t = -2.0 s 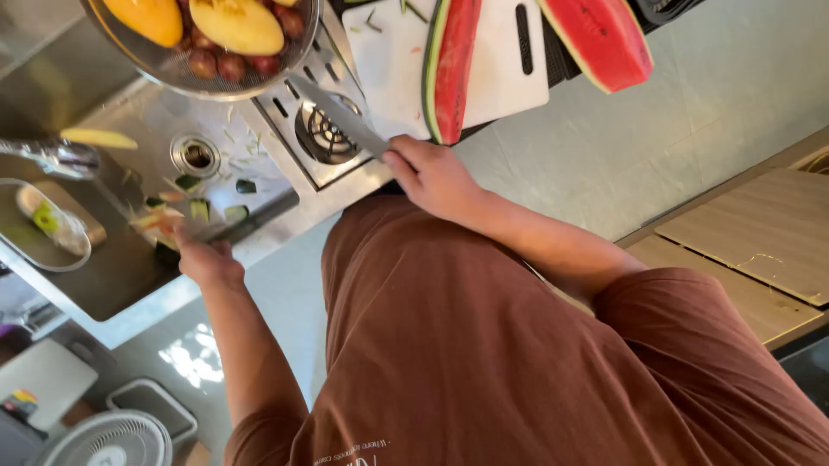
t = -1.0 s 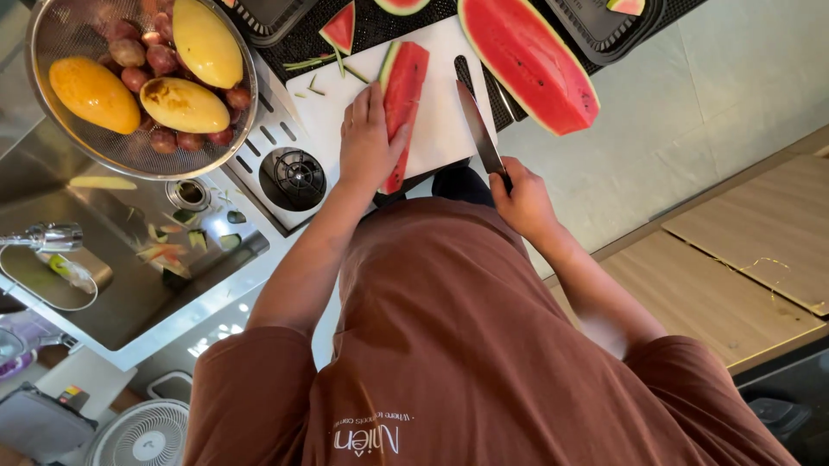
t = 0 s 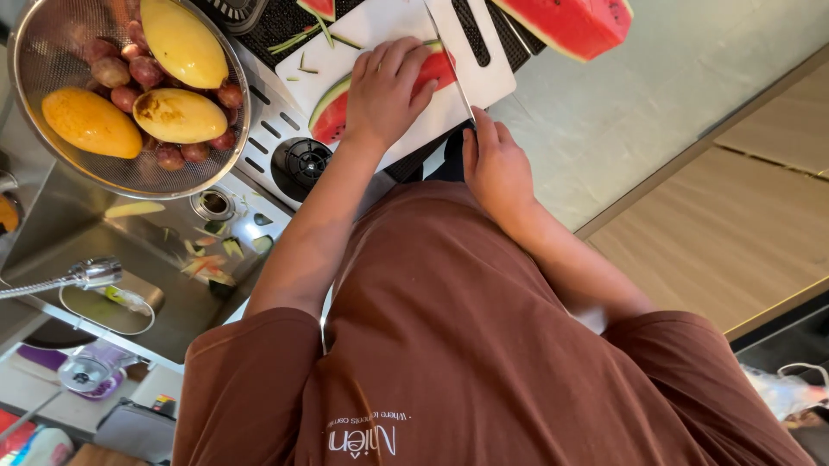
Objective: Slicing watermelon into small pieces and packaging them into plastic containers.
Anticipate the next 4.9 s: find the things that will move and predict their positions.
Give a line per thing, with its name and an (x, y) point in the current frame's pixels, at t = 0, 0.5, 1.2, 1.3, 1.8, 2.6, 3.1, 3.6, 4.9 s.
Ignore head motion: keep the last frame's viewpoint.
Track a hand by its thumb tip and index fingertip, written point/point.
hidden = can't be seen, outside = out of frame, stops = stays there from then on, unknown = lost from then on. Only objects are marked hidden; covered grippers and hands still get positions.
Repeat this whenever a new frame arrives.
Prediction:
kitchen knife with black handle: (460, 88) (461, 84) (455, 75) (454, 74) (442, 64) (449, 82) (447, 87) (436, 70) (436, 92)
long narrow watermelon wedge: (382, 91) (393, 85) (398, 85) (398, 85) (392, 88) (391, 84) (390, 85) (386, 86) (379, 81)
left hand: (431, 83)/(425, 50) (441, 68)/(438, 54) (443, 73)/(442, 55) (443, 73)/(442, 55) (432, 77)/(448, 56) (424, 74)/(425, 63) (423, 75)/(427, 63) (424, 79)/(428, 66) (409, 76)/(410, 62)
right hand: (468, 135)/(475, 108) (469, 129)/(478, 108) (467, 127)/(474, 119) (468, 126)/(473, 115) (457, 116)/(462, 100) (454, 128)/(468, 121) (461, 144)/(465, 131) (449, 118)/(453, 102) (441, 135)/(455, 134)

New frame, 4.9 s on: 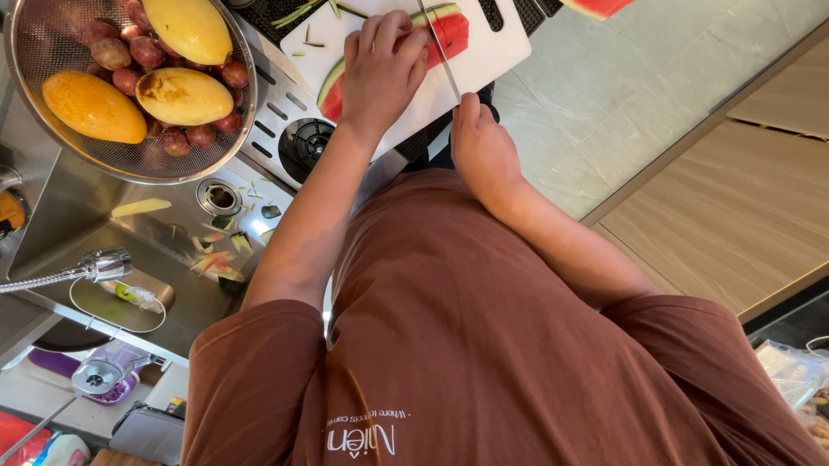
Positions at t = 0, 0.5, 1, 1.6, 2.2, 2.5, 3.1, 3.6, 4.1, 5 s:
kitchen knife with black handle: (449, 73) (444, 63) (440, 56) (443, 73) (435, 60) (430, 54) (436, 68) (444, 72) (433, 69) (426, 51)
left hand: (421, 55)/(422, 40) (422, 56)/(425, 44) (421, 62)/(420, 43) (417, 57)/(413, 47) (419, 57)/(414, 47) (415, 58)/(413, 45) (415, 57)/(413, 44) (404, 58)/(399, 43) (401, 52)/(402, 39) (405, 59)/(403, 41)
right hand: (455, 117)/(470, 117) (454, 110)/(458, 102) (446, 99)/(456, 87) (446, 108)/(461, 111) (444, 103)/(452, 98) (445, 105)/(451, 82) (450, 114)/(454, 103) (452, 114)/(466, 117) (439, 105)/(455, 108) (441, 96)/(443, 78)

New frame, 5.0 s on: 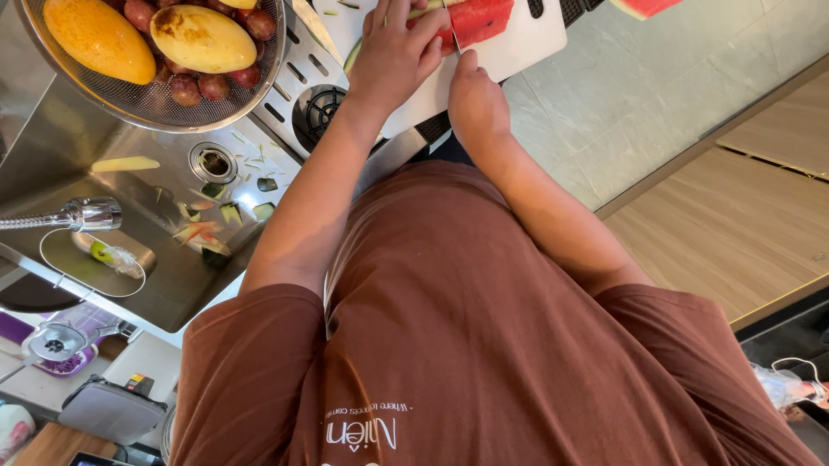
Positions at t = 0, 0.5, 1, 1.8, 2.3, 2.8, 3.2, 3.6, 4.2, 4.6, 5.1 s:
kitchen knife with black handle: (455, 36) (480, 76) (463, 52) (449, 31) (459, 37) (448, 54) (444, 44) (444, 48) (460, 67) (445, 59) (437, 46)
long narrow watermelon wedge: (431, 28) (435, 20) (435, 18) (434, 20) (440, 15) (441, 17) (440, 19) (441, 18) stops
left hand: (438, 41)/(441, 21) (432, 35)/(427, 17) (430, 33)/(429, 14) (430, 35)/(431, 16) (427, 35)/(427, 15) (425, 36)/(422, 15) (426, 33)/(423, 18) (424, 36)/(422, 19) (417, 36)/(414, 21) stops
right hand: (464, 84)/(469, 66) (488, 126)/(501, 129) (465, 91)/(480, 97) (458, 83)/(466, 70) (456, 79)/(471, 82) (453, 97)/(468, 102) (458, 100)/(464, 86) (453, 95)/(458, 85) (465, 114)/(481, 119) (451, 107)/(463, 114) (453, 103)/(457, 89)

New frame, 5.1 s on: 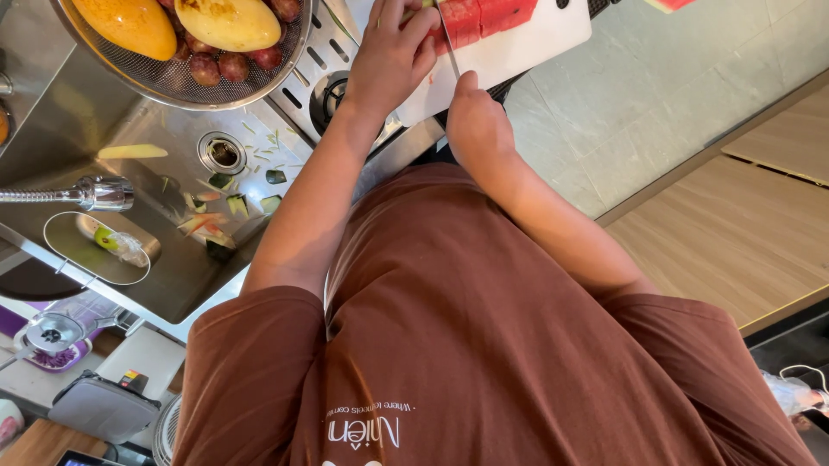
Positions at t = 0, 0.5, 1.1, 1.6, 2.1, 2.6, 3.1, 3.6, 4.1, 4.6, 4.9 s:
kitchen knife with black handle: (451, 53) (452, 69) (448, 73) (442, 61) (446, 71) (441, 72) (430, 54) (442, 86) (428, 69) (418, 55) (421, 69)
left hand: (427, 39)/(427, 26) (427, 39)/(425, 23) (416, 46)/(418, 30) (416, 48)/(420, 31) (420, 50)/(418, 30) (414, 49)/(414, 33) (410, 50)/(411, 33) (411, 53)/(409, 34) (401, 52)/(400, 30) stops
right hand: (464, 111)/(469, 97) (464, 119)/(471, 110) (455, 117)/(469, 119) (456, 113)/(462, 100) (455, 113)/(464, 109) (450, 113)/(462, 115) (444, 104)/(451, 92) (454, 134)/(464, 124) (442, 112)/(453, 112) (434, 98)/(437, 90) (436, 112)/(442, 101)

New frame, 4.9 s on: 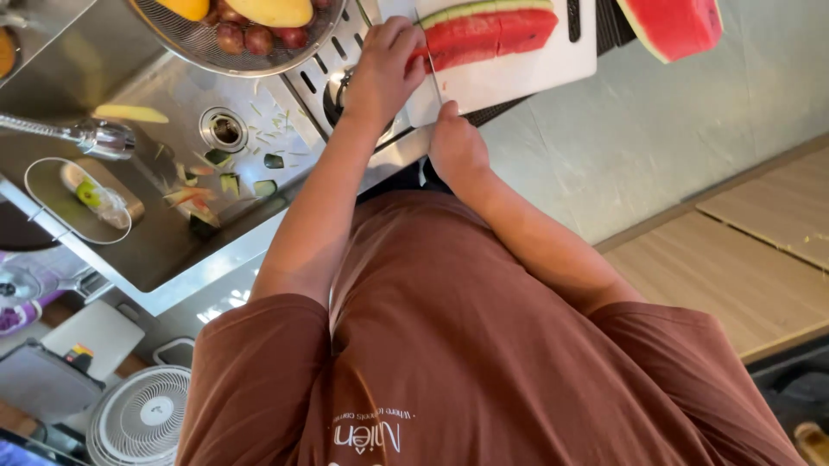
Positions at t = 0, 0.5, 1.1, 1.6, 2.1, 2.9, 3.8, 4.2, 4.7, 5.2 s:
kitchen knife with black handle: (437, 84) (462, 88) (433, 67) (436, 70) (513, 118) (609, 31) outside stops
long narrow watermelon wedge: (478, 35) (483, 20) (443, 10) (443, 6) (445, 18) (502, 70) (506, 81) (508, 55) (473, 34) (458, 55)
bunch of small watermelon slices: hidden hidden hidden hidden hidden hidden hidden (498, 61) (488, 76) (485, 92)
left hand: (419, 61)/(420, 42) (430, 56)/(432, 39) (428, 47)/(429, 36) (425, 51)/(425, 36) (447, 59)/(441, 2) (446, 64)/(440, 49) (493, 107)/(473, 60) (496, 106)/(481, 59) (502, 113)/(466, 57) (496, 124)/(467, 62)
right hand: (446, 126)/(452, 116) (472, 137)/(484, 144) (456, 119)/(469, 120) (451, 122)/(463, 109) (526, 160)/(541, 171) (577, 84)/(599, 64) (515, 76)/(499, 45) (505, 90)/(475, 44) (495, 99)/(469, 66) (494, 104)/(480, 68)

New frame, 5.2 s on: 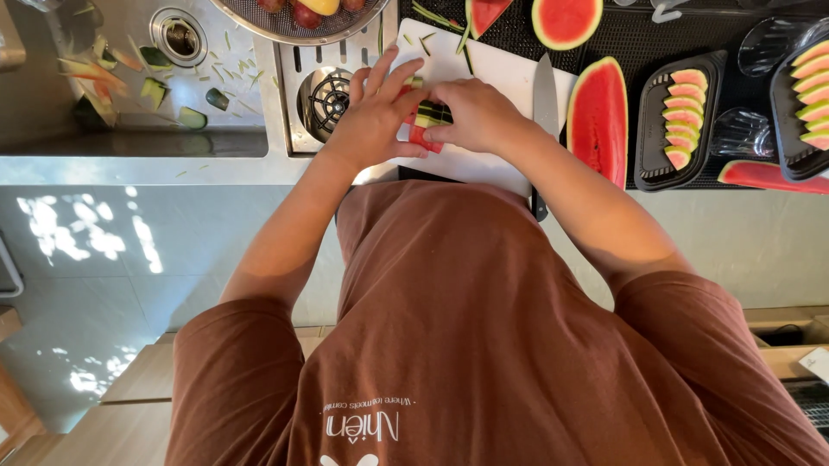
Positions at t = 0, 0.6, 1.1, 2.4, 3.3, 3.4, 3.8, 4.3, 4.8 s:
bunch of small watermelon slices: (427, 126) (428, 129) (427, 127) (432, 123) (418, 116) (417, 114) (429, 106) (434, 108) (443, 106)
left hand: (422, 155)/(427, 94) (419, 161)/(426, 101) (422, 158)/(424, 102) (433, 154)/(434, 79) (403, 132)/(427, 90) (400, 134)/(426, 89) (412, 141)/(426, 78) (410, 137)/(428, 79) (427, 132)/(449, 83)
right hand: (429, 139)/(433, 105) (426, 142)/(431, 105) (422, 141)/(435, 105) (432, 130)/(445, 99) (433, 128)/(434, 96) (430, 117)/(431, 86) (435, 118)/(444, 80) (441, 142)/(450, 79) (456, 116)/(455, 87)

